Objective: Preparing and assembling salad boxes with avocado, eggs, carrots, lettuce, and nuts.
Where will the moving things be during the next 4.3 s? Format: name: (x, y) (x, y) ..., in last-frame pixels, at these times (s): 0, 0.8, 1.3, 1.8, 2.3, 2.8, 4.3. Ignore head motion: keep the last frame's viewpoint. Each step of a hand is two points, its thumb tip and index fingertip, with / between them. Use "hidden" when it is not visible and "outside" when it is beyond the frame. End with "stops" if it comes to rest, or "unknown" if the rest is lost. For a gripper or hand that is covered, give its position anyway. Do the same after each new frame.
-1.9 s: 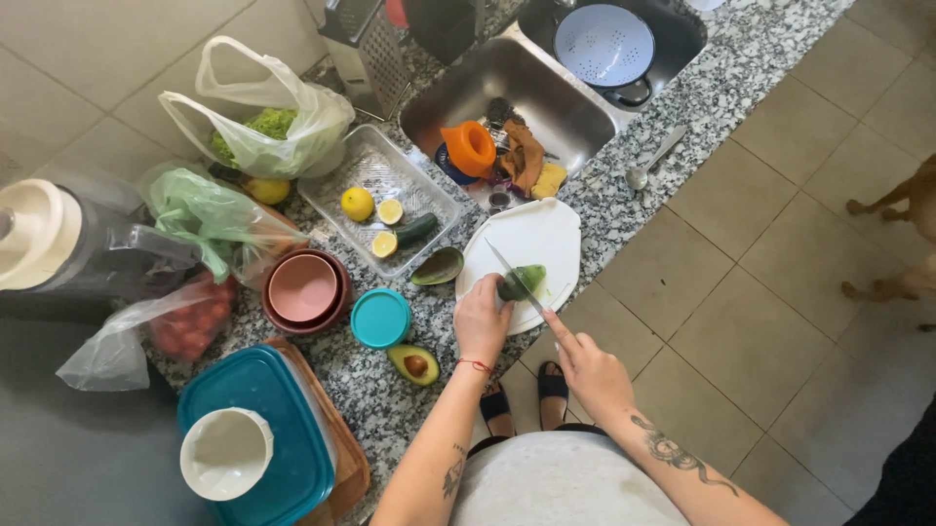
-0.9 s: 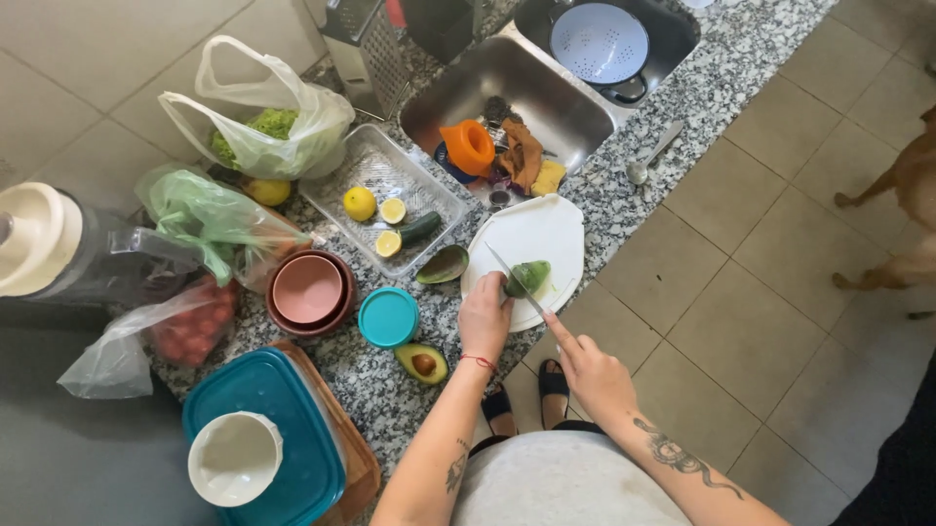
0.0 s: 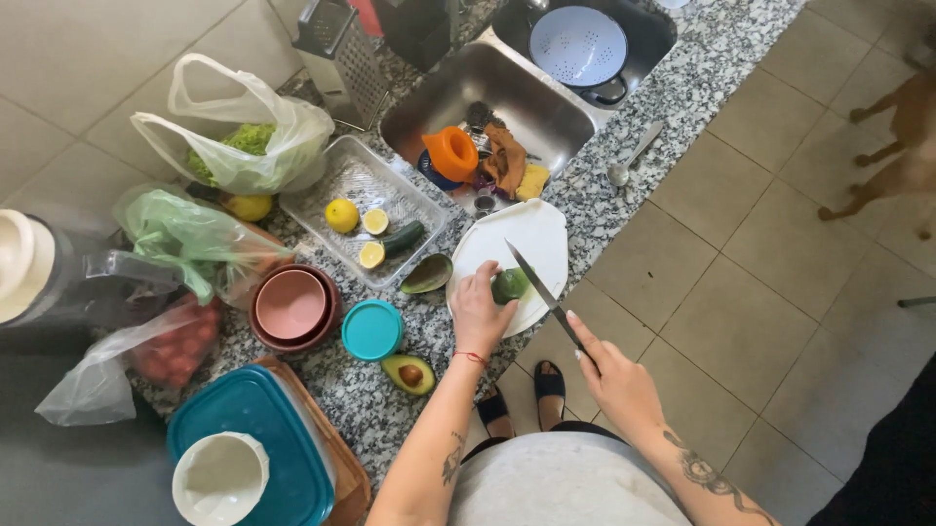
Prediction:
large black-handled knife: (548, 298) (608, 355) (609, 351) (604, 351) (603, 359) (604, 344) (572, 324)
sliced avocado portion: (507, 285) (508, 284) (508, 287) (505, 290) (496, 300) (504, 297) (504, 297)
left hand: (515, 303)/(497, 267) (519, 295)/(499, 263) (517, 296)/(498, 265) (515, 297)/(494, 265) (497, 320)/(486, 267) (471, 310)/(501, 271) (491, 315)/(512, 268)
right hand: (580, 357)/(573, 315) (649, 380)/(634, 359) (650, 377)/(633, 356) (644, 375)/(629, 353) (639, 379)/(616, 352) (649, 377)/(626, 344) (618, 361)/(597, 330)

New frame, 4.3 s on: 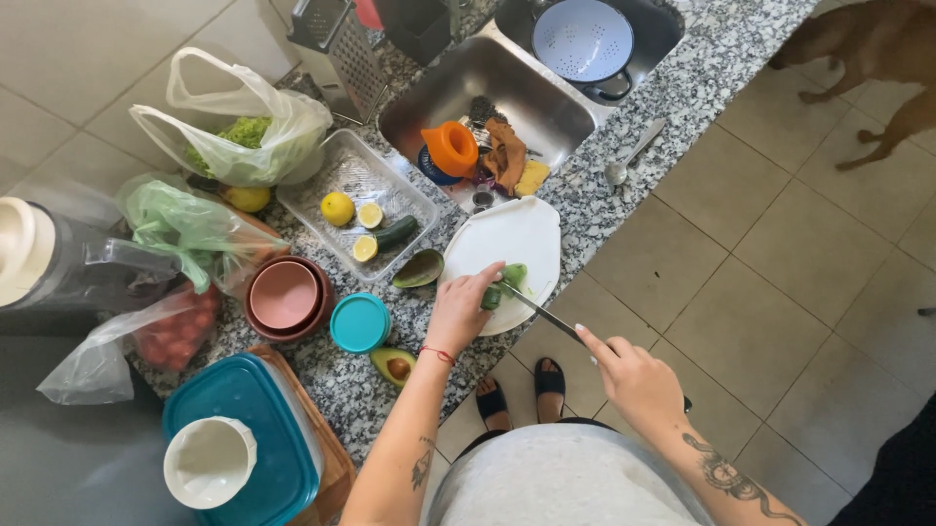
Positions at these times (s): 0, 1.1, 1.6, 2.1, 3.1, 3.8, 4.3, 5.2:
large black-handled knife: (559, 324) (587, 345) (594, 365) (580, 368) (574, 354) (576, 351) (561, 342) (603, 309)
sliced avocado portion: (493, 295) (492, 297) (488, 301) (486, 297) (489, 297) (494, 293) (497, 287) (566, 228)
left hand: (479, 312)/(501, 266) (473, 308)/(508, 291) (476, 304)/(503, 295) (478, 309)/(494, 280) (464, 307)/(483, 284) (476, 305)/(496, 284) (508, 299)/(503, 277) (565, 244)/(585, 213)
right hand: (603, 362)/(583, 331) (635, 382)/(616, 349) (633, 391)/(613, 363) (611, 394)/(595, 368) (604, 367)/(587, 343) (605, 364)/(588, 339) (583, 353)/(568, 330) (624, 335)/(618, 300)

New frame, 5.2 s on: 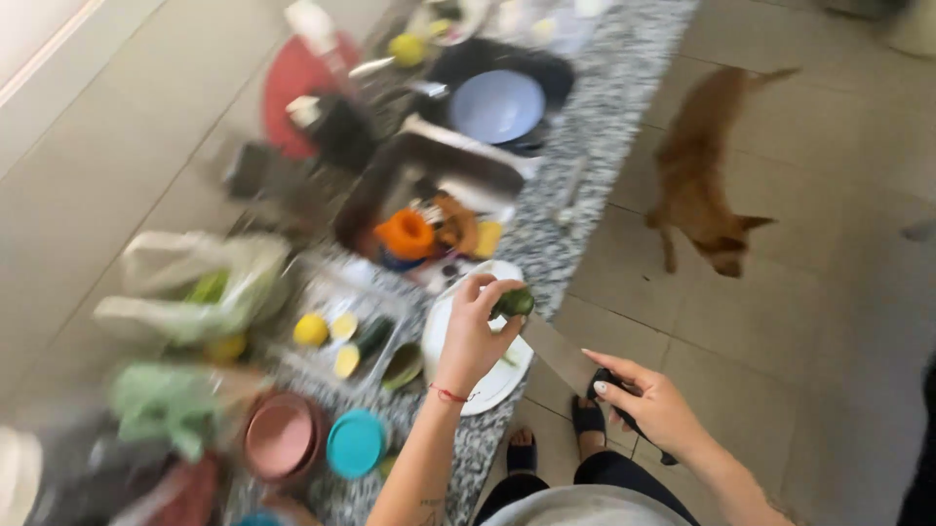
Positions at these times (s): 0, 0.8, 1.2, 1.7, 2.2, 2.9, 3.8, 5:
large black-handled knife: (573, 367) outside outside outside outside outside outside outside
sliced avocado portion: (512, 302) outside outside outside outside outside outside outside
left hand: (515, 319)/(522, 288) outside outside outside outside outside outside outside
right hand: (600, 387)/(585, 354) outside outside outside outside outside outside outside

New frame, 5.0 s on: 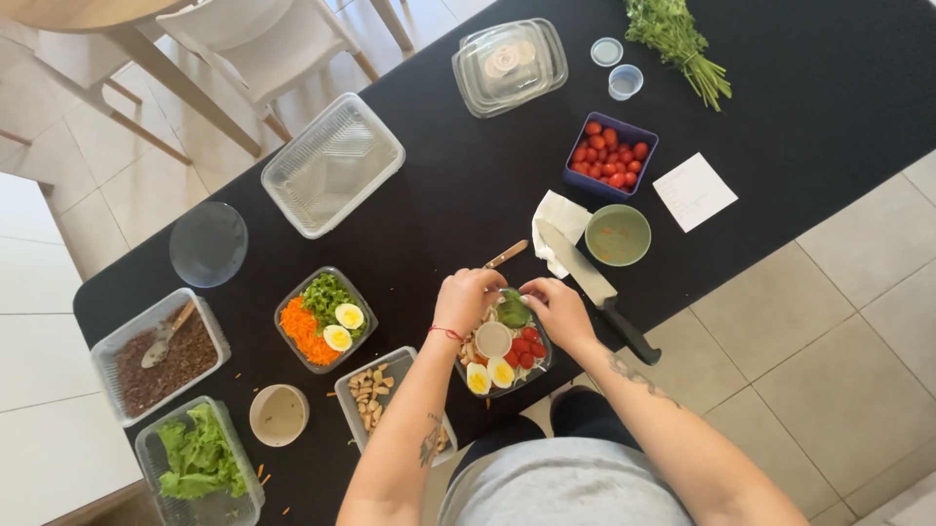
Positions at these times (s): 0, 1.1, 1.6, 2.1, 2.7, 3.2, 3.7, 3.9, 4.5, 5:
small avocado scrap: hidden (520, 283) (533, 295) (538, 301) hidden hidden hidden hidden hidden hidden
left hand: (498, 296)/(503, 288) (497, 297)/(498, 292) (509, 301)/(516, 299) (504, 314)/(508, 303) (495, 313)/(494, 296) (495, 316)/(494, 296) (489, 308)/(494, 295) (490, 305)/(492, 291) stops
right hand: (522, 298)/(520, 290) (530, 282)/(520, 269) (544, 297)/(541, 284) (549, 304)/(546, 290) (507, 306)/(504, 290) (508, 304)/(502, 296) (507, 319)/(503, 299) (507, 315)/(505, 299) (511, 310)/(507, 299) (507, 305)/(505, 300)

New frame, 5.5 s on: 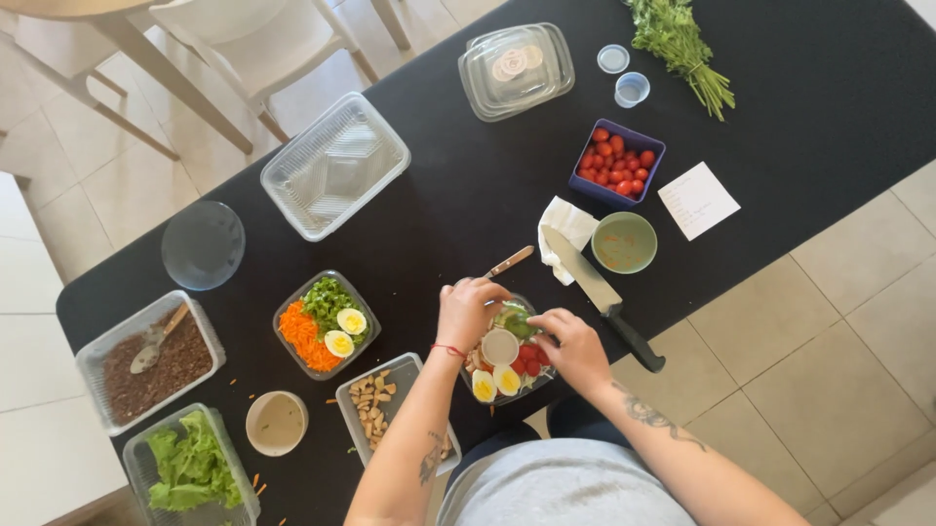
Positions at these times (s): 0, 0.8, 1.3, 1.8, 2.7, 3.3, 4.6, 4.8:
small avocado scrap: hidden hidden hidden hidden (564, 311) (542, 312) (775, 462) outside
left hand: (502, 307)/(509, 302) (510, 315)/(510, 307) (515, 314)/(516, 311) (512, 317)/(517, 317) (517, 305)/(525, 300) (488, 310)/(500, 285) (568, 332)/(581, 285) outside
right hand: (536, 339)/(528, 324) (527, 341)/(530, 330) (519, 342)/(527, 321) (519, 339)/(525, 318) (551, 319)/(557, 309) (530, 321)/(536, 313) (760, 462)/(762, 454) outside

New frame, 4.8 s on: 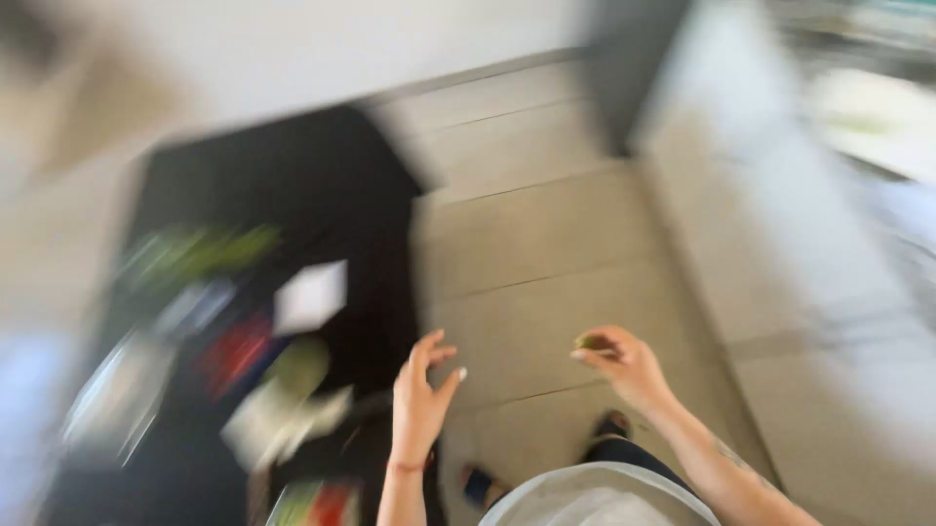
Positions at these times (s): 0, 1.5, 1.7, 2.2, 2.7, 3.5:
large black-handled knife: (333, 409) (333, 409) (333, 409) (333, 409) (333, 409) (304, 398)
crumpled white paper napkin: (266, 424) (266, 424) (266, 424) (266, 424) (266, 424) (200, 427)
left hand: (460, 375)/(441, 335) outside outside unknown
right hand: (577, 356)/(582, 344) outside outside (532, 423)/(542, 390) (344, 421)/(332, 416) (342, 397)/(323, 392)

